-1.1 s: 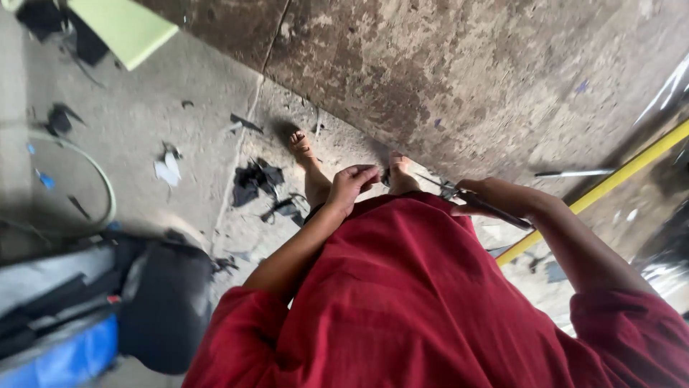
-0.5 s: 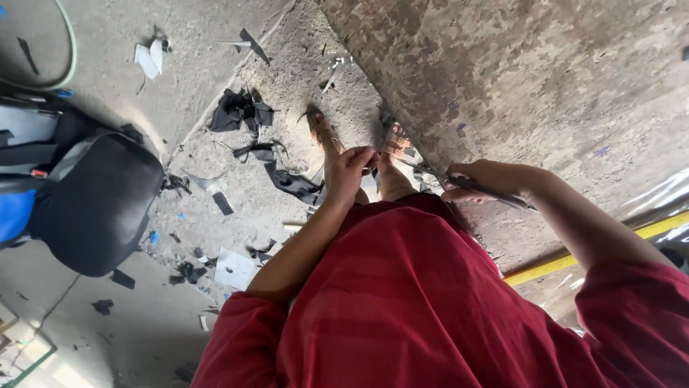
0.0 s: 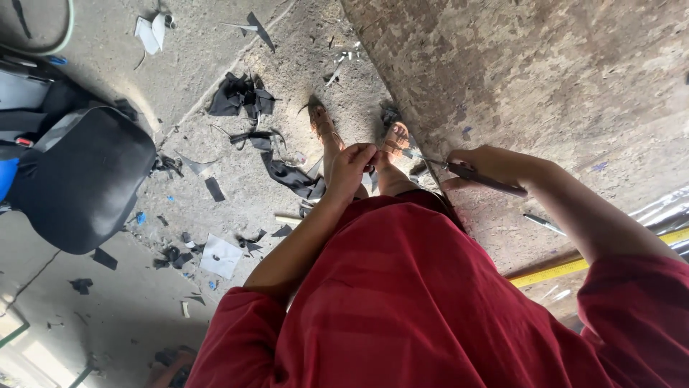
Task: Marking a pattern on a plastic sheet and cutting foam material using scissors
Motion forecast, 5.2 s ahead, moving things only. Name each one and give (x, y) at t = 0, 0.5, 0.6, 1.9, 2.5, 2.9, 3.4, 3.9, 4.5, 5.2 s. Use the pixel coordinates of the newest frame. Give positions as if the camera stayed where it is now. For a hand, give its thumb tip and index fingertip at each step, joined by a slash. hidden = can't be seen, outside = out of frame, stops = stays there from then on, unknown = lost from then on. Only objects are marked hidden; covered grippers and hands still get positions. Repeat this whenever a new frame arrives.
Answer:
large dark-handled scissors: (458, 169) (452, 168) (451, 169) (406, 176) (388, 172) (377, 169) (359, 157) (363, 155) (352, 175) (377, 174)
clear plastic sheet: (447, 97) (443, 96) (443, 96) (430, 100) (414, 105) (403, 100) (386, 96) (395, 79) outside (517, 38)
left hand: (374, 148)/(376, 148) (375, 148)/(377, 149) (374, 147)/(377, 148) (376, 150)/(376, 152) (365, 161)/(368, 162) (357, 164)/(358, 166) (337, 164)/(342, 160) (327, 165)/(329, 163) (381, 96)/(390, 115) (393, 136)/(393, 141)
right hand: (444, 186)/(448, 172) (439, 190)/(447, 172) (437, 188)/(441, 172) (391, 176)/(398, 169) (372, 168)/(378, 169) (360, 158)/(365, 167) (349, 143)/(349, 157) (350, 151)/(353, 156) (364, 159)/(365, 167) (386, 147)/(387, 167)

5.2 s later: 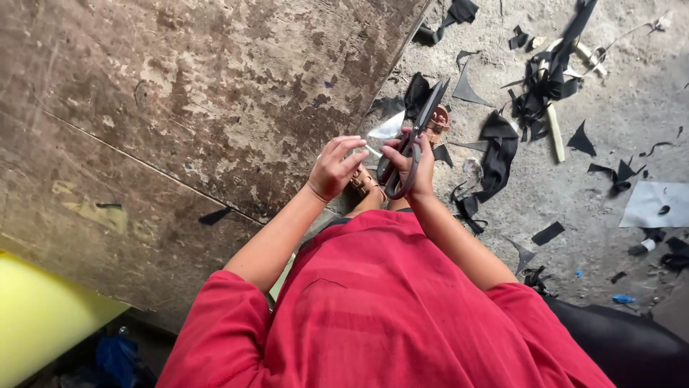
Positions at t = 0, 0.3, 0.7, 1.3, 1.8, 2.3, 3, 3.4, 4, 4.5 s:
large dark-handled scissors: (413, 138) (420, 133) (423, 140) (411, 144) (412, 170) (422, 177) outside outside outside outside
clear plastic sheet: (253, 113) (254, 106) (248, 104) (236, 114) (222, 116) (194, 117) (128, 133) (156, 123) (167, 137) (203, 144)
left hand: (364, 156)/(369, 153) (384, 158)/(389, 143) (395, 142)/(398, 131) (383, 143)/(384, 142) (378, 143)/(373, 143) (364, 146)/(365, 146) (252, 146)/(244, 134) (353, 59)/(317, 36) (336, 67)/(316, 43) (315, 233)/(340, 246)
right hand: (383, 147)/(404, 129) (387, 146)/(408, 128) (389, 145)/(415, 127) (381, 150)/(405, 132) (401, 190)/(416, 159) (406, 179)/(420, 162) outside outside outside outside

